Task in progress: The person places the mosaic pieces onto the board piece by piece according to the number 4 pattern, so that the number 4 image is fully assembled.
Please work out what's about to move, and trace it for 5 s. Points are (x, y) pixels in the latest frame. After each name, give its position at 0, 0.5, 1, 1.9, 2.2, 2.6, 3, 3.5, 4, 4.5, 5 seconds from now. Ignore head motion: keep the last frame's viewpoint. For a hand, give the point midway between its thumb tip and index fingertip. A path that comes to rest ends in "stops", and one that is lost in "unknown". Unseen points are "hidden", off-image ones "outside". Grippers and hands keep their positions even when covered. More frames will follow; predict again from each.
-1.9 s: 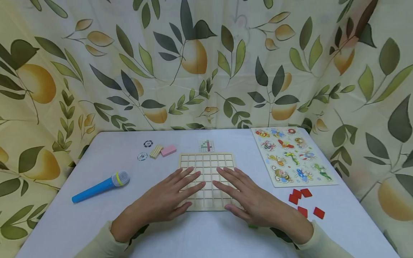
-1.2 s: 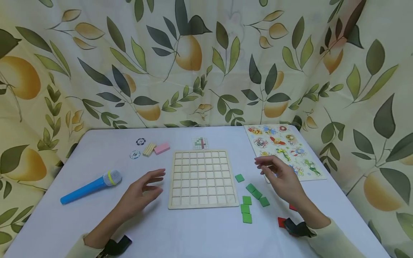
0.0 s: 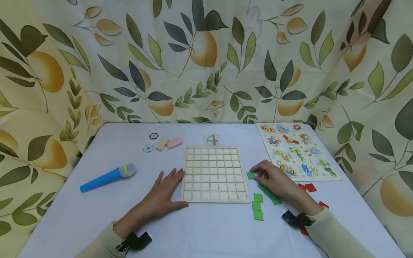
green square tile: (251, 175) (238, 158) (218, 150) stops
green square tile: (263, 187) (263, 187) (263, 187) (263, 187) (263, 187) (263, 186) (262, 185) (243, 174) (214, 157) stops
right hand: (260, 174) (247, 158) (227, 150) (272, 162) (274, 180) (269, 188) (269, 188) (251, 176) (223, 158) (219, 157) (233, 154)

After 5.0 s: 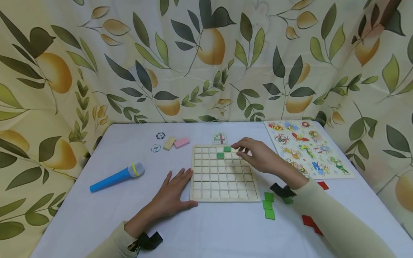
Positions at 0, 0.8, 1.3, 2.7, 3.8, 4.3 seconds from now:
light green square tile: (269, 196) (269, 196) (269, 196) (268, 194) (212, 162) (212, 161)
right hand: (242, 153) (287, 187) (286, 188) (273, 195) (220, 163) (224, 162)

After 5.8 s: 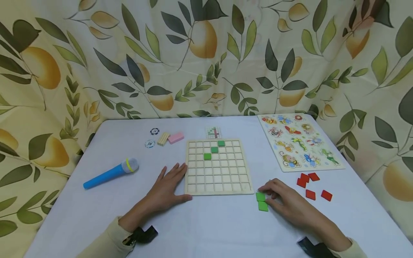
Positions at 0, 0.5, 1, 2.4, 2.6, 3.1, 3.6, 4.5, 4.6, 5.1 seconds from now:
light green square tile: (261, 196) (260, 196) (252, 189) (199, 163) stops
green square tile: hidden hidden hidden hidden hidden (281, 190) (282, 190) (270, 185) (261, 182) (214, 171)
right hand: (268, 195) (267, 197) (260, 190) (208, 166) (217, 165) (285, 180) (286, 189) (275, 189) (266, 185) (221, 173)

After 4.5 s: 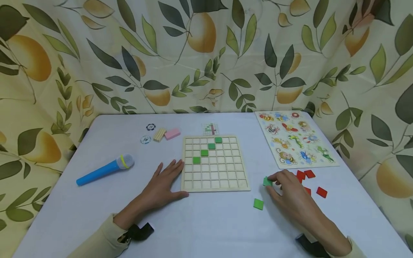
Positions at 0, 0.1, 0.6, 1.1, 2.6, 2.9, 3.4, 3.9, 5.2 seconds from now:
green square tile: (267, 182) (258, 179) (211, 168) (196, 167) stops
light green square tile: (258, 204) (258, 204) (258, 204) (258, 204) (259, 204) (259, 203) (253, 189) (211, 167) (205, 167)
right hand: (272, 186) (263, 183) (218, 171) (204, 171) (265, 203) (266, 205) (259, 192) (219, 169) (270, 168)

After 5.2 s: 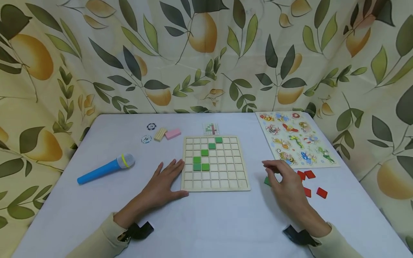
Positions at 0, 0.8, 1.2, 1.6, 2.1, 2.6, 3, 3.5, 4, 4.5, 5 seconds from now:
green square tile: (267, 181) (269, 181) (262, 175) (229, 170) (214, 167) stops
red square tile: (309, 174) (309, 174) (309, 174) (309, 174) (309, 174) (309, 174) (309, 174) (309, 174) (309, 174) (311, 174) (297, 167)
right hand: (270, 168) (273, 182) (265, 177) (236, 172) (220, 168) (218, 169) (234, 156) (327, 160) (321, 174) (317, 175) (303, 171)

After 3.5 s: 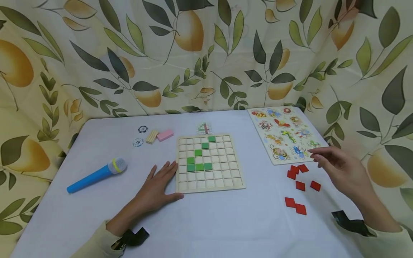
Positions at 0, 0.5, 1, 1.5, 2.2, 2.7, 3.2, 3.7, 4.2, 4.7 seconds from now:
red square tile: (303, 168) (303, 168) (303, 168) (289, 162) (218, 146) (211, 145) stops
right hand: (318, 154) (313, 167) (310, 169) (295, 165) (225, 149) (220, 148) (229, 144) (324, 165) (322, 178) (323, 183)

